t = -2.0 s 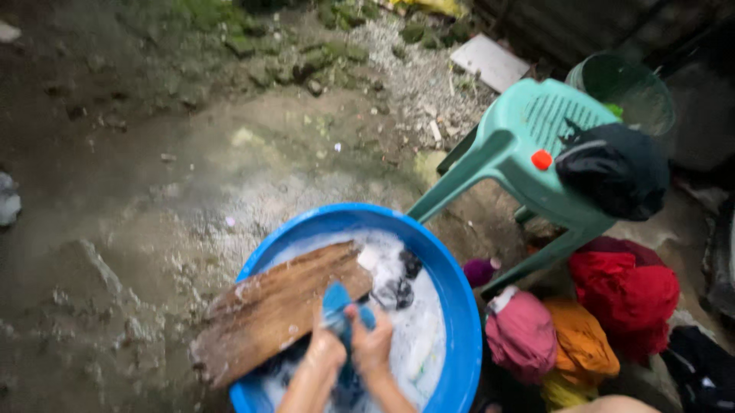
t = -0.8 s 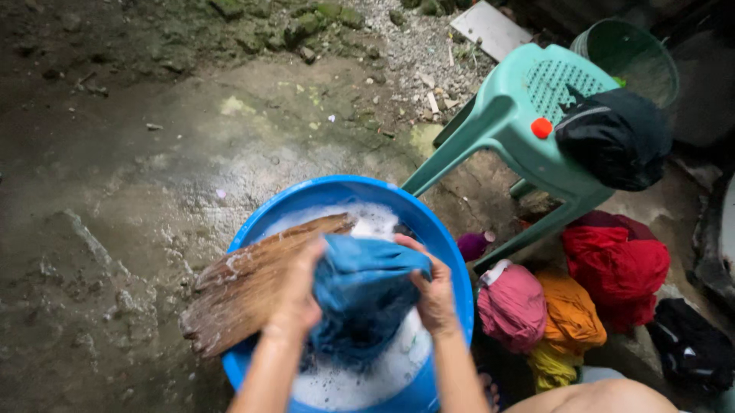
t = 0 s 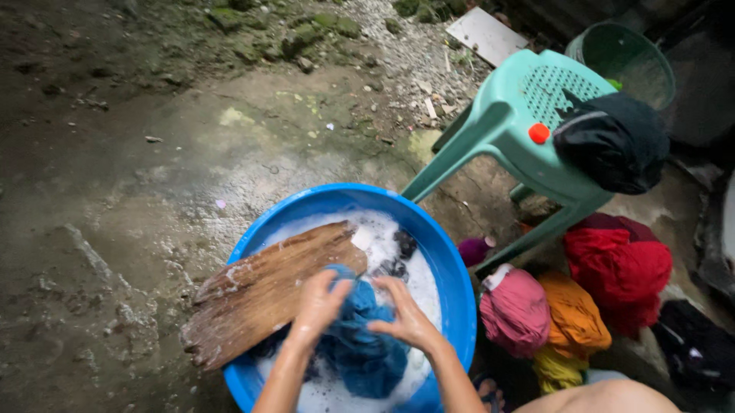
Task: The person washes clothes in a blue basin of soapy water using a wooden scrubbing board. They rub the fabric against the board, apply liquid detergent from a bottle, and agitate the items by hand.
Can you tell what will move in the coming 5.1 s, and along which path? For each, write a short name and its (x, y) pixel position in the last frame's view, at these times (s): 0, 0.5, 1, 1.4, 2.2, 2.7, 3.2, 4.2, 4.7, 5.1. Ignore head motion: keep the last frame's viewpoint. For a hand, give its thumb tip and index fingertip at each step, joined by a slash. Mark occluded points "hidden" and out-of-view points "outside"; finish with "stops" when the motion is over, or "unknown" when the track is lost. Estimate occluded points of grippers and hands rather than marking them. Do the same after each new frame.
blue garment: (363, 333) (364, 308) (359, 318) (360, 301) (354, 305) (345, 307) (340, 290) (316, 298) (334, 305) (352, 295)
left hand: (351, 283)/(346, 282) (364, 287)/(364, 283) (325, 252)/(334, 270) (353, 294)/(343, 255) (338, 279)/(355, 291) (308, 250)/(313, 266) (346, 304)/(350, 306) (327, 275)/(345, 283) (326, 273)/(336, 287) (390, 283)/(390, 260)
right hand: (377, 325)/(381, 290) (329, 296)/(331, 297) (381, 284)/(382, 280) (394, 265)/(380, 268) (338, 299)/(334, 297) (360, 323)/(367, 299) (383, 279)/(392, 238) (319, 315)/(327, 315) (370, 279)/(375, 281) (382, 293)/(370, 290)

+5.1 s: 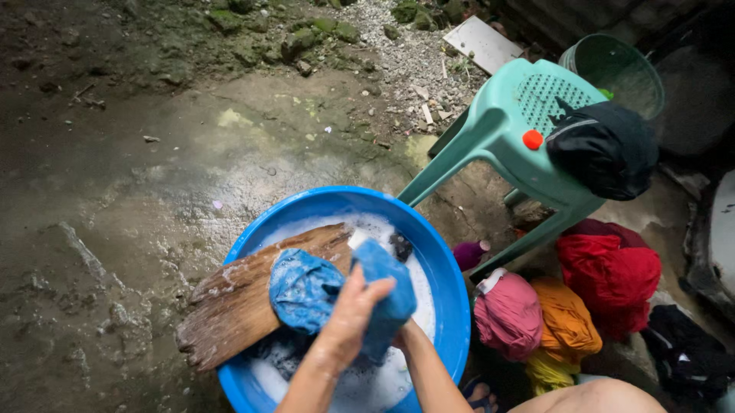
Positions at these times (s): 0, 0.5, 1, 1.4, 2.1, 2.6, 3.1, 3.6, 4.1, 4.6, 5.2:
blue garment: (350, 296) (330, 299) (320, 296) (315, 295) (316, 294) (332, 312) (367, 319) (373, 317) (368, 335) (350, 359) (377, 336)
left hand: (389, 283)/(389, 262) (369, 282)/(356, 253) (335, 281)/(342, 281) (339, 288)/(342, 297) (331, 281)/(353, 287) (389, 333)/(383, 325) (378, 281)/(376, 270) (352, 283)/(362, 297) (359, 290)/(348, 284) (355, 360)/(352, 336) (339, 307)/(340, 279)
right hand: (380, 296)/(368, 292) (358, 280)/(358, 250) (317, 320)/(324, 313) (344, 307)/(347, 309) (340, 311)/(337, 301) (381, 303)/(384, 307) (364, 334)/(376, 296) (348, 309)/(352, 314) (388, 303)/(395, 302) (377, 342)/(378, 333) (431, 318)/(429, 297)

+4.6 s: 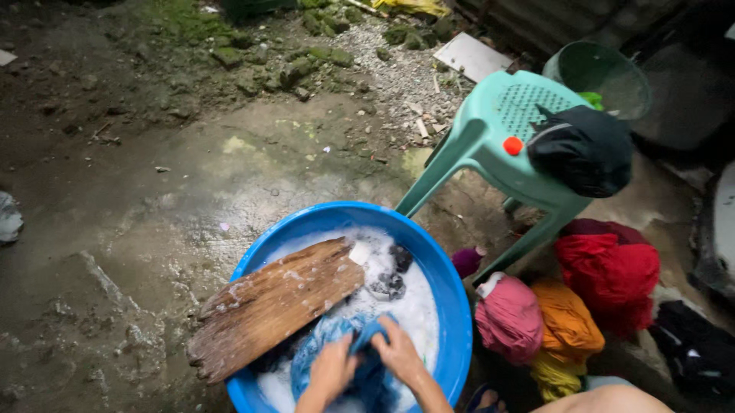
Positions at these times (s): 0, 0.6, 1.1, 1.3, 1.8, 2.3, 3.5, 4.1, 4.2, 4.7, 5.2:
blue garment: (350, 356) (371, 330) (366, 345) (380, 326) (366, 285) (391, 243) (375, 280) (359, 268) (359, 272) (356, 268) (343, 266)
left hand: (355, 356)/(352, 334) (331, 302)/(331, 275) (363, 369)/(366, 343) (404, 265)/(394, 264) (351, 268)/(329, 252) (408, 294)/(356, 226) (346, 241)/(375, 240) (329, 234)/(342, 228) (330, 234)/(343, 229) (325, 232)/(339, 230) (327, 238)/(332, 238)
right hand: (375, 338)/(376, 329) (425, 312)/(422, 291) (372, 359)/(361, 352) (384, 336)/(408, 267) (397, 269)/(396, 243) (409, 262)/(414, 201) (401, 246)/(372, 237) (389, 255)/(366, 218) (381, 273)/(370, 230) (367, 288)/(365, 245) (346, 318)/(353, 231)

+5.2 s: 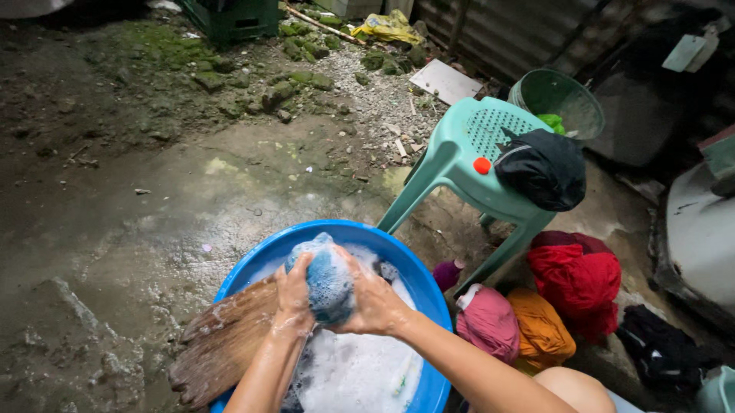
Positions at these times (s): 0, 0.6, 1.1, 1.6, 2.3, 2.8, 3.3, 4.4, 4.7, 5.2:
blue garment: (324, 281) (388, 212) (477, 114) (472, 119) stops
wooden scrubbing board: (232, 338) (232, 338) (232, 338) (232, 338) (232, 338) (263, 254) (266, 270) (241, 296) stops
white soap bar: hidden hidden hidden hidden hidden hidden (359, 291) (319, 270) stops
black and white patterned garment: hidden hidden hidden hidden (369, 278) (369, 278) (369, 278) (355, 291) (348, 313) (343, 356)
left hand: (308, 255)/(314, 255) (338, 263)/(324, 240) (345, 278)/(350, 272) (344, 297)/(350, 291) (309, 375)/(303, 362) (257, 322)/(258, 318) (255, 328)/(260, 326) (249, 321)/(262, 316) (325, 328)/(330, 328) (339, 336)/(336, 338)
right hand: (327, 331)/(333, 247) (388, 226)/(416, 186) (460, 113)/(512, 94) (428, 162)/(456, 127) (351, 329)/(350, 314) (363, 320)/(357, 312) (365, 294)/(371, 283) (345, 337)/(355, 308) (336, 351)/(342, 334) (363, 316)/(375, 307)

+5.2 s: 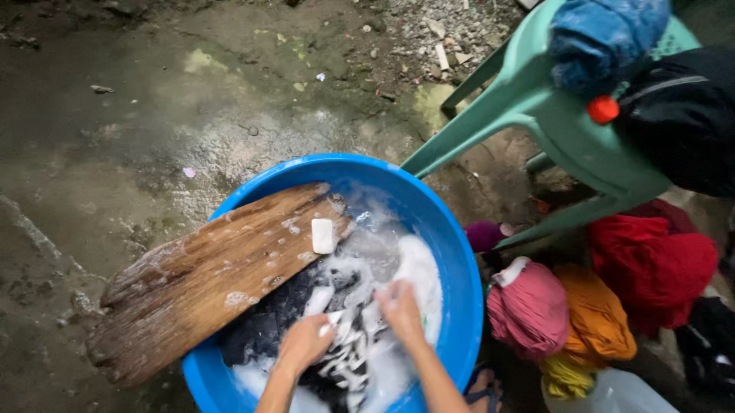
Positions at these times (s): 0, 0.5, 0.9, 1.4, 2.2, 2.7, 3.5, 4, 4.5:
black and white patterned garment: (348, 342) (336, 311) (345, 329) (332, 327) (345, 331) (344, 321) (341, 326) (340, 350) (344, 348)
left hand: (345, 317)/(341, 315) (323, 306)/(332, 299) (316, 318)/(321, 297) (295, 318)/(292, 308) (321, 332)/(317, 302) (303, 309)/(305, 314) (320, 381)/(307, 373) (293, 332)/(288, 331) (304, 348)/(316, 341)
right hand: (376, 295)/(391, 284) (331, 299)/(328, 290) (342, 316)/(362, 290) (345, 295)/(365, 276) (345, 311)/(367, 287) (351, 280)/(371, 269) (336, 336)/(346, 345) (393, 333)/(391, 336) (374, 341)/(368, 327)

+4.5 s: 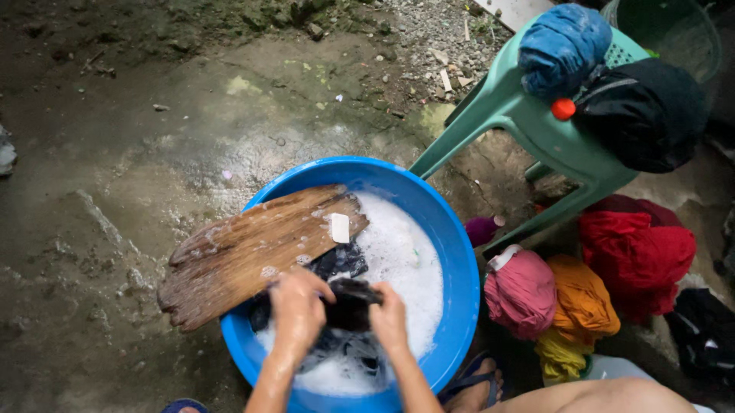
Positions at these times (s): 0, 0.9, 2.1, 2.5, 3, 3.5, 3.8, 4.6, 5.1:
black and white patterned garment: (349, 312) (343, 291) (347, 291) (319, 279) (313, 280) (308, 274) (308, 274) (308, 282) (312, 297)
purple detergent bottle: (482, 229) (482, 229) (482, 229) (482, 229) (469, 231) (491, 226) (387, 275) (365, 317) (398, 291)
left hand: (317, 297)/(326, 293) (310, 257)/(322, 262) (324, 301)/(325, 292) (263, 258)/(242, 234) (259, 246)/(246, 223) (388, 300)/(378, 258) (388, 319)/(365, 271) (252, 266)/(254, 267) (256, 270)/(251, 262)
right hand: (372, 301)/(368, 290) (395, 223)/(390, 226) (361, 255)/(351, 245) (391, 245)/(401, 229) (474, 220)/(484, 216) (503, 215)/(515, 199) (403, 274)/(407, 247) (358, 358)/(369, 313) (381, 332)/(394, 278)

